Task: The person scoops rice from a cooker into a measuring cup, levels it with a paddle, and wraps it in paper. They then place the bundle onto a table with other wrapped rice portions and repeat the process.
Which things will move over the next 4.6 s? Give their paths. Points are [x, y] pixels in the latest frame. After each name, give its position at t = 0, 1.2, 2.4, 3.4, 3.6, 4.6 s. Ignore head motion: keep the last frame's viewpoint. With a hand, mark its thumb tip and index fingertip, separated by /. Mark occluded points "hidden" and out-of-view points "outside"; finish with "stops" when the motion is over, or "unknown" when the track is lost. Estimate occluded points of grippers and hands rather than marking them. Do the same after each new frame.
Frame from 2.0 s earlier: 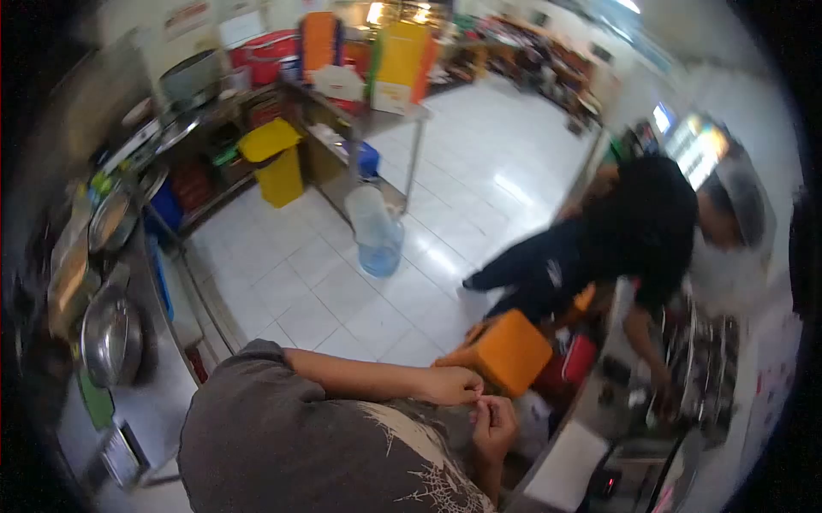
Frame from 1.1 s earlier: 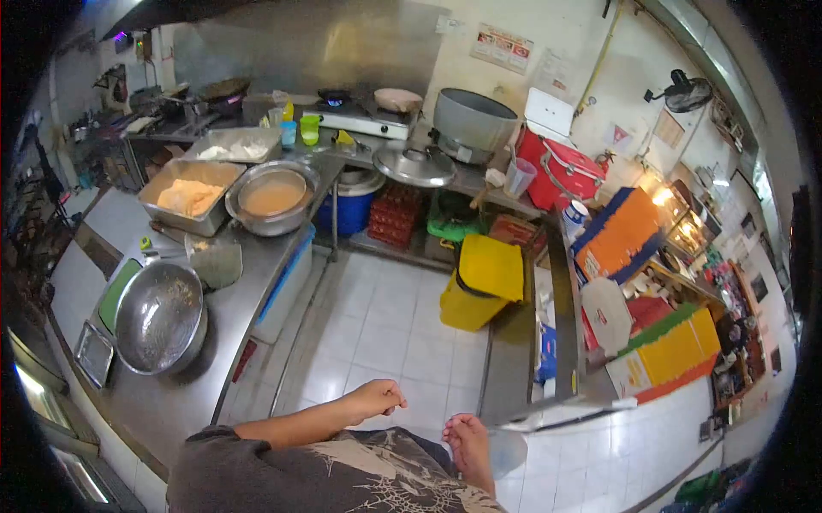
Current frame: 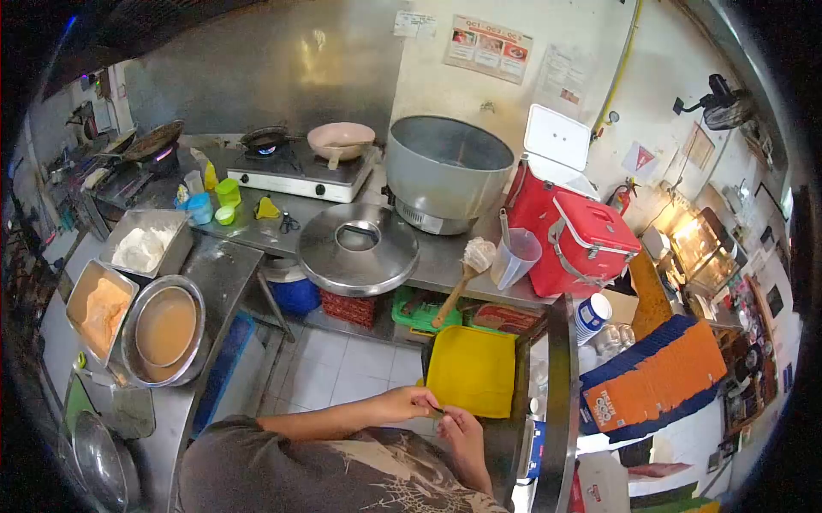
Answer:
yellow trash bin lid: [471, 371] [471, 371] [501, 365] [446, 470] [446, 470] hidden
left hand: [430, 412]/[439, 409] [458, 355]/[455, 356] [419, 362]/[406, 367] [391, 470]/[392, 465] outside unknown
right hand: [447, 420]/[445, 411] [485, 379]/[482, 375] [504, 406]/[501, 405] unknown

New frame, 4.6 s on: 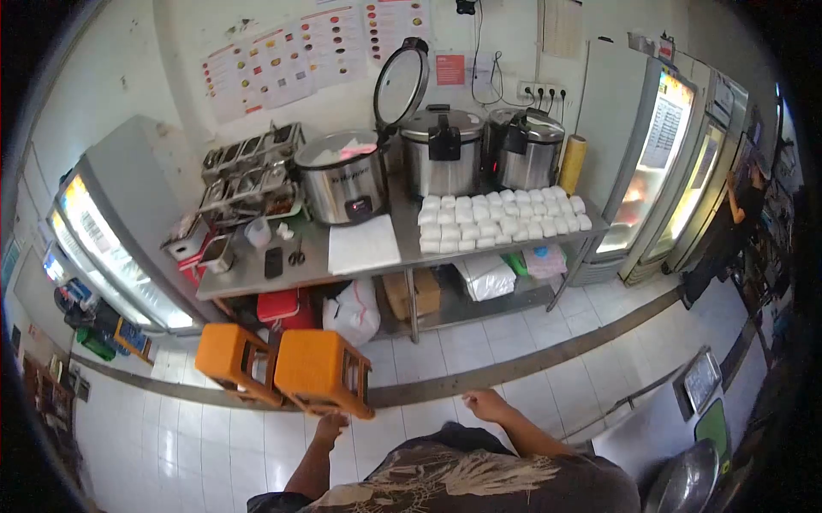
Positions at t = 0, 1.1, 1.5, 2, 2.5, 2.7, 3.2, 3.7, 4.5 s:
pink measuring cup: [356, 149] [331, 133] [339, 111] [333, 130] [322, 149] [327, 126] [316, 155] [325, 126] [331, 119]
white rice paddle: hidden [321, 151] [318, 147] [315, 142] [311, 138] [317, 137] [315, 145] [315, 135] [340, 133]
left hand: [337, 414]/[344, 419] [315, 150]/[315, 151] [333, 173]/[333, 178] [320, 158]/[321, 160] [309, 151]/[314, 147] [311, 149]/[316, 144] [310, 151]/[311, 146] [308, 141]/[308, 138] [330, 142]/[336, 139]
right hand: [465, 398]/[463, 397] [355, 146]/[355, 143] [361, 118]/[363, 117] [339, 142]/[355, 141] [343, 151]/[346, 153] [344, 131]/[347, 132] [338, 161]/[341, 162] [348, 138]/[349, 142] [352, 139]/[348, 142]

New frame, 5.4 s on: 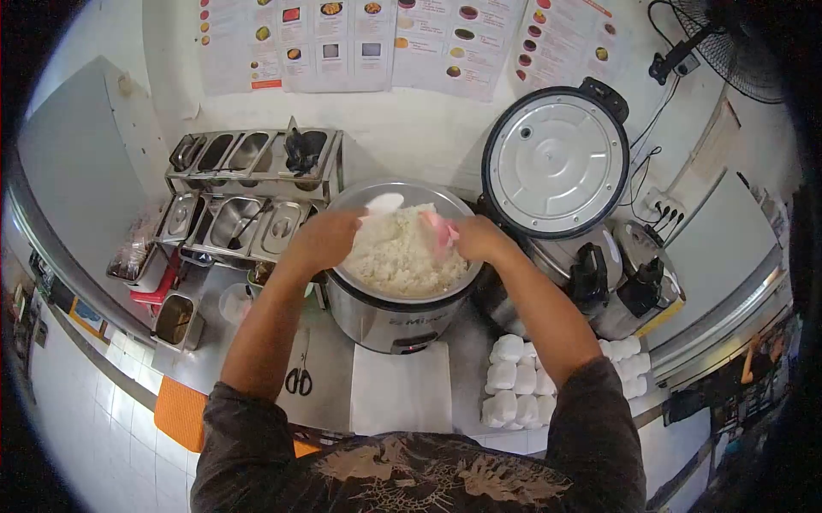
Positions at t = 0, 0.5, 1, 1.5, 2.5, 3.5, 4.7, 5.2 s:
pink measuring cup: [439, 231] [388, 243] [404, 243] [448, 259] [430, 262] [449, 275] [406, 391] [408, 385]
white rice paddle: [381, 205] [345, 217] [371, 220] [440, 253] [431, 248] [386, 243] [370, 246] hidden
left hand: [361, 225]/[370, 215] [318, 244]/[325, 228] [340, 253]/[350, 234] [420, 277]/[429, 264] [415, 265]/[422, 254] [373, 254]/[387, 220] [358, 424]/[366, 411] [363, 421]/[366, 414]
right hand: [457, 237]/[449, 229] [405, 251]/[405, 246] [427, 257]/[419, 265] [465, 294]/[454, 290] [458, 294]/[446, 296] [496, 333]/[480, 324] [429, 423]/[419, 403] [424, 419]/[424, 399]

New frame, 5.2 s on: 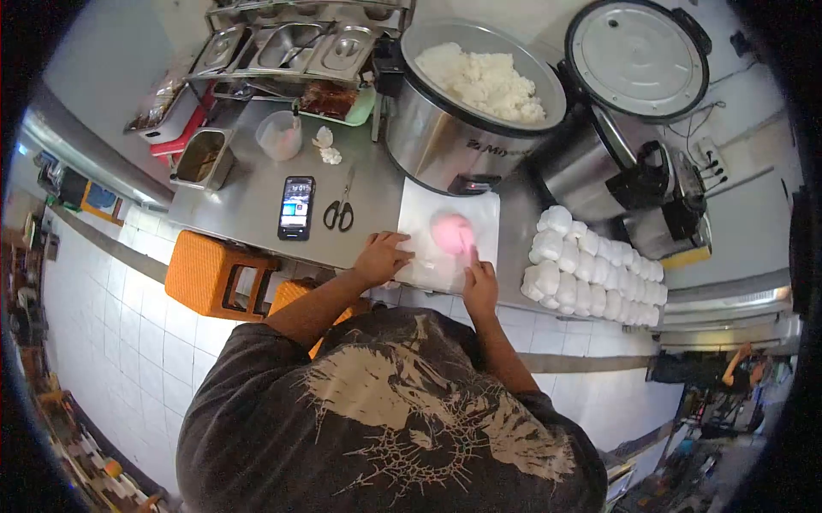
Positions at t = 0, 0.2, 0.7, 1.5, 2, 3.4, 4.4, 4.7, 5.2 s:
pink measuring cup: [453, 235] [509, 226] stops
white wrapping paper sheet: [446, 239] [448, 238] [447, 243] [442, 233] [438, 239] [438, 250] [442, 253] [443, 256] [446, 260]
left hand: [406, 264]/[410, 256] [411, 254]/[410, 252] [417, 253]/[419, 241] [404, 256]/[401, 256] [400, 232]/[399, 222] [413, 265]/[424, 251] [427, 259]/[424, 245] [428, 258]/[428, 248] [418, 283]/[432, 261]
right hand: [472, 270]/[477, 246] [498, 260]/[514, 241] [478, 277]/[474, 267] [485, 258]/[493, 252] [448, 289]/[454, 262] [458, 249]/[448, 248] [461, 257]/[462, 247] [463, 257]/[463, 252] [469, 280]/[465, 268]

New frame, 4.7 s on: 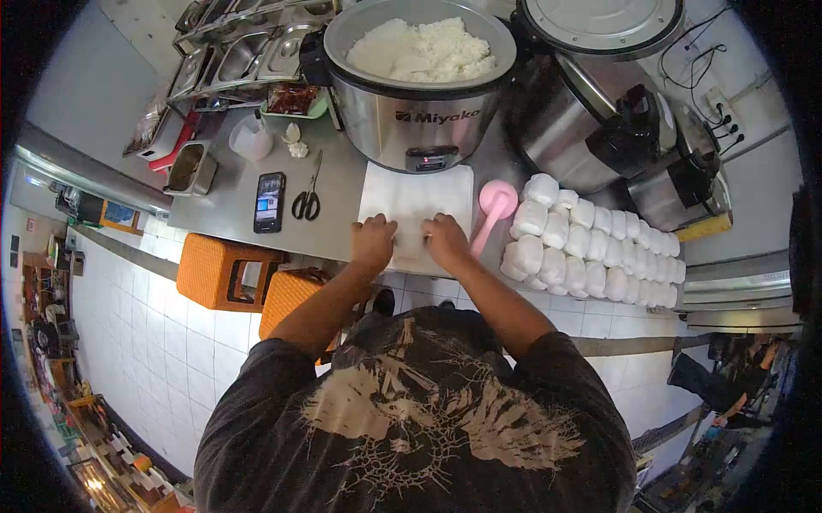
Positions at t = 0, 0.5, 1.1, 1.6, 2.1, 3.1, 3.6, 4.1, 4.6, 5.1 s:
pink measuring cup: [497, 203] [497, 203] [497, 203] [497, 203] [497, 203] [497, 203] [497, 203] [497, 203] [524, 183] [451, 17]
white rice paddle: hidden hidden hidden hidden hidden hidden hidden hidden [416, 51] [381, 30]
white wrapping paper sheet: [410, 237] [410, 241] [412, 234] [411, 233] [429, 267] [607, 285] [625, 279] [610, 271] hidden hidden
left hand: [391, 240]/[390, 231] [380, 267]/[392, 244] [391, 248]/[392, 243] [394, 232]/[392, 222] [427, 268]/[424, 249] [500, 288]/[490, 268] [473, 285]/[471, 289] [434, 237]/[435, 244] [403, 60]/[390, 54] [391, 54]/[395, 46]
right hand: [428, 237]/[429, 232] [433, 261]/[429, 248] [429, 236]/[431, 234] [425, 235]/[431, 229] [445, 269]/[452, 258] [605, 283]/[619, 276] [632, 270]/[634, 272] [602, 260]/[611, 254] [521, 207]/[533, 177] [474, 7]/outside

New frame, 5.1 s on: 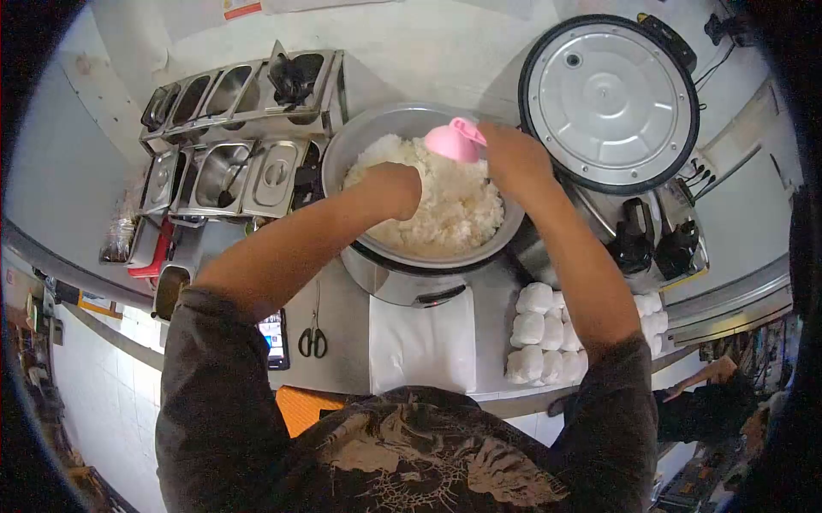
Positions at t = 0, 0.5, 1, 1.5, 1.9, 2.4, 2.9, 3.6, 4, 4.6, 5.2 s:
pink measuring cup: [455, 141] [425, 159] [398, 207] [456, 179] [434, 208] [386, 229] [466, 200] [488, 208] [487, 209] [483, 215] [469, 215]
white rice paddle: [392, 184] [349, 162] [344, 178] [367, 180] [336, 242] [347, 231] [412, 232] [497, 202] [495, 205] [495, 215] [473, 221]
left hand: [398, 201]/[399, 185] [320, 200]/[311, 202] [317, 222]/[313, 219] [329, 232]/[338, 202] [350, 289]/[349, 284] [361, 277]/[340, 248] [369, 277]/[368, 238] [464, 223]/[469, 204] [463, 229]/[471, 208] [458, 243]/[464, 224] [425, 245]/[430, 217]
right hand: [491, 147]/[487, 132] [441, 163]/[448, 162] [416, 215]/[422, 209] [485, 206]/[476, 210] [450, 227]/[457, 216] [417, 242]/[414, 219] [479, 236]/[472, 242] [499, 247]/[494, 261] [503, 248]/[493, 259] [511, 254]/[504, 266] [499, 254]/[491, 262]

